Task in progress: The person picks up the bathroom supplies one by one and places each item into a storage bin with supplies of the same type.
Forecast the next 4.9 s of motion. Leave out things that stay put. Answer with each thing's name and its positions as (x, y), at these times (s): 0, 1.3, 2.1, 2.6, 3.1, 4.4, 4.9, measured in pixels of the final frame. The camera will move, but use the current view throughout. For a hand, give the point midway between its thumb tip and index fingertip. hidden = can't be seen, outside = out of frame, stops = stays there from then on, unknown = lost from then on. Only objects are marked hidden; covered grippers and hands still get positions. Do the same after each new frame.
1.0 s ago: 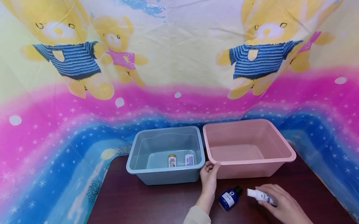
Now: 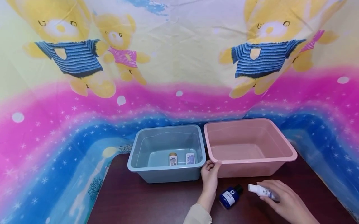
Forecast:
small white spray bottle: (263, 192) (264, 187) (265, 183) (264, 180) (264, 178) (267, 170) (268, 169)
right hand: (261, 192) (263, 187) (265, 184) (263, 181) (262, 177) (266, 170) (268, 169)

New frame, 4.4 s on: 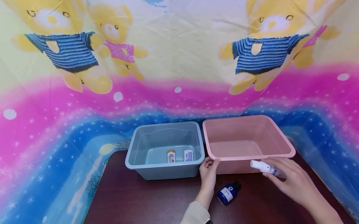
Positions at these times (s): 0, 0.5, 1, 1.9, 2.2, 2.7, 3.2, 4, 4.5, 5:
small white spray bottle: (266, 168) (267, 167) (266, 163) (262, 159) (260, 158) (258, 156) (256, 154) (253, 152) (250, 151) (247, 150)
right hand: (266, 168) (267, 167) (267, 164) (260, 159) (257, 158) (259, 157) (256, 155) (253, 152) (250, 152) (247, 151)

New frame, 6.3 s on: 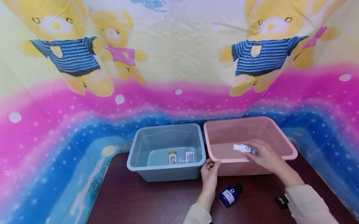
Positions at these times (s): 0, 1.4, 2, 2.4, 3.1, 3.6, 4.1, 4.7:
small white spray bottle: (245, 149) (244, 149) (244, 148) (244, 148) (245, 147) (221, 158) stops

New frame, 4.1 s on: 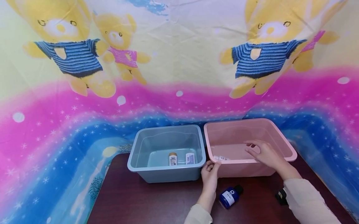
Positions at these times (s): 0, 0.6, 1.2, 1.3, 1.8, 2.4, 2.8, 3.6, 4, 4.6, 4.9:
right hand: (247, 147) (248, 149) (250, 155) (250, 156) (254, 161) (257, 168) (256, 173) (254, 178) (251, 180) (247, 181) (244, 182)

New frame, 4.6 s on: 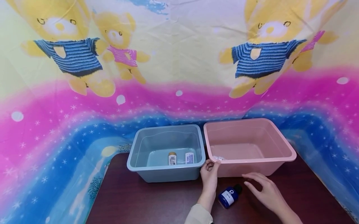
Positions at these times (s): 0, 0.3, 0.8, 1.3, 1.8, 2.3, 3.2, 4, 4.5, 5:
right hand: (247, 180) (244, 181) (239, 185) (235, 186) (233, 187) (231, 190) (227, 195) (225, 199) stops

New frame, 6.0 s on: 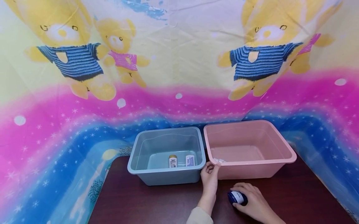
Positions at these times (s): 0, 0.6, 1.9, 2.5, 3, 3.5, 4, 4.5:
dark blue bottle with white label: (237, 197) (241, 197) (249, 193) (251, 190) (253, 187) (254, 183) (254, 179) (253, 175)
right hand: (234, 198) (238, 197) (246, 194) (248, 191) (250, 189) (251, 184) (251, 179) (252, 176)

